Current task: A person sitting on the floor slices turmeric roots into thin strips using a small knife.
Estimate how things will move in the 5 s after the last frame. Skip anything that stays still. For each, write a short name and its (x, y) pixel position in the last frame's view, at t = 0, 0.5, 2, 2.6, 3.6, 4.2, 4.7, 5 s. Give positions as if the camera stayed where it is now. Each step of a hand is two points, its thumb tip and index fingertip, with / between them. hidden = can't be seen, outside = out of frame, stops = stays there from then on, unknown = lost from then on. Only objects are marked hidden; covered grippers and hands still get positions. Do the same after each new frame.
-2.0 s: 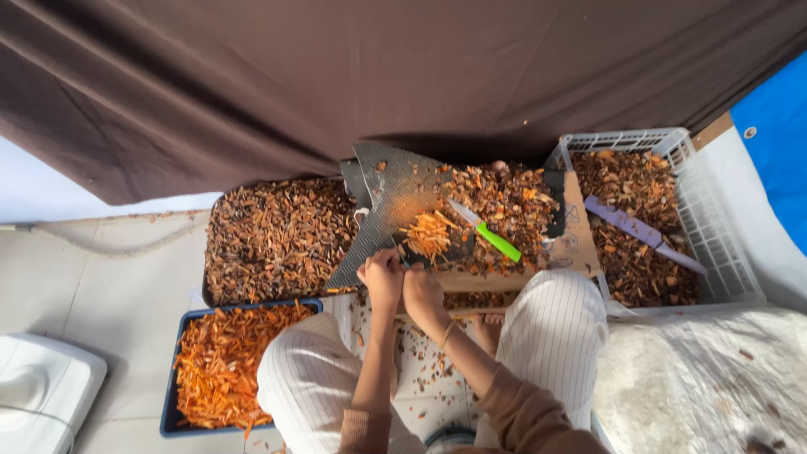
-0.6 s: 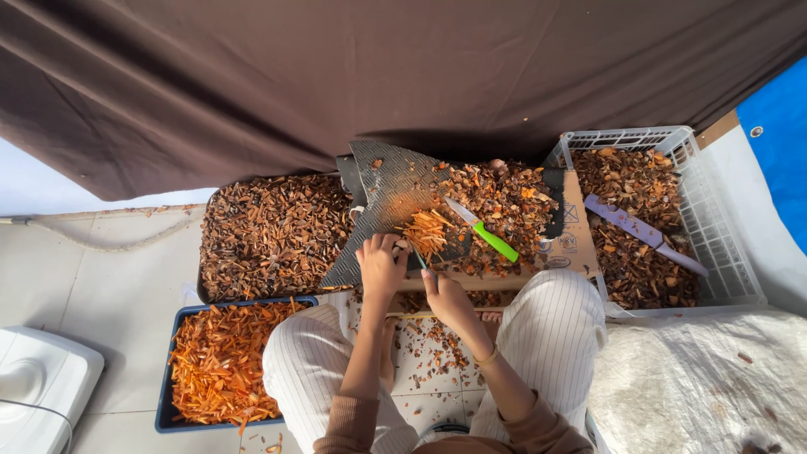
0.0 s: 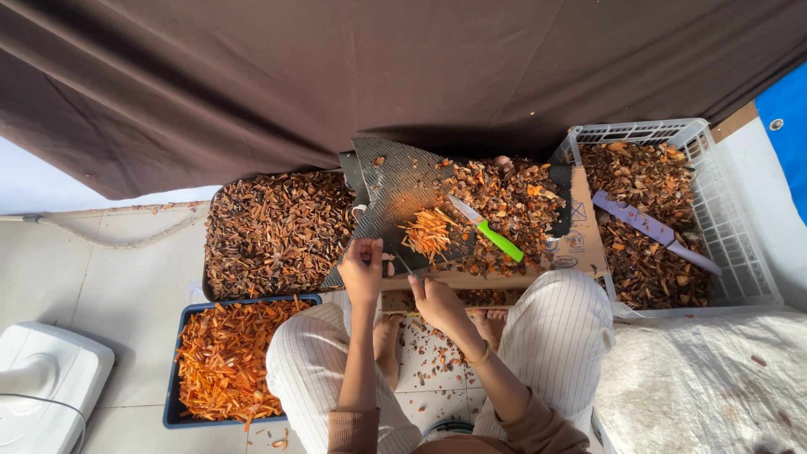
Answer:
small knife with teal handle: (407, 270) (421, 261) (419, 265) stops
left hand: (379, 242)/(376, 246) (400, 252)/(396, 249) stops

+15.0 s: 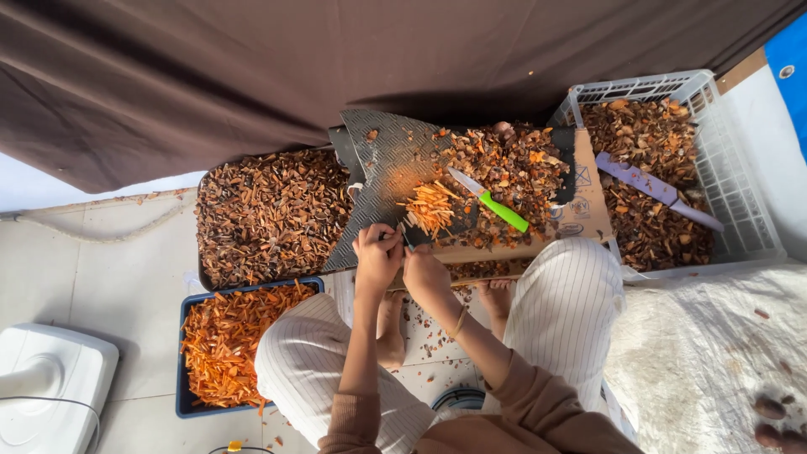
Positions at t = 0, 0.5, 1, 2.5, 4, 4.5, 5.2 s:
small knife with teal handle: (406, 240) (411, 241) (423, 235) (421, 238) (411, 238) (419, 233) (412, 234)
right hand: (410, 247)/(421, 261) (418, 252)/(429, 267) (428, 248)/(440, 259) (424, 253)/(437, 261) (416, 245)/(428, 249) (423, 242)/(432, 257) (421, 243)/(427, 260)

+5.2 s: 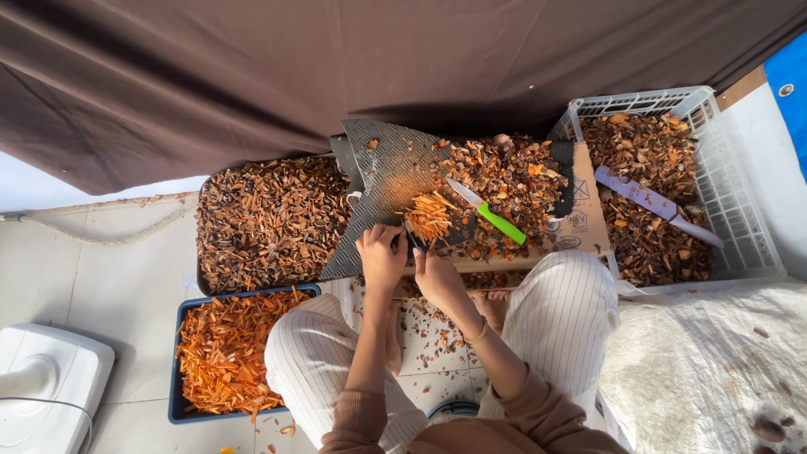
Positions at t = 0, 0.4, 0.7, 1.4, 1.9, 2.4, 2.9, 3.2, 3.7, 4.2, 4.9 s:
right hand: (422, 250)/(428, 266) (424, 247)/(430, 264) (420, 248)/(430, 263) (417, 252)/(429, 262) (420, 257)/(428, 271) (418, 255)/(427, 270) (420, 257)/(429, 272) (417, 259)/(428, 273) (413, 265)/(428, 278) (414, 257)/(427, 272) (410, 258)/(422, 266)

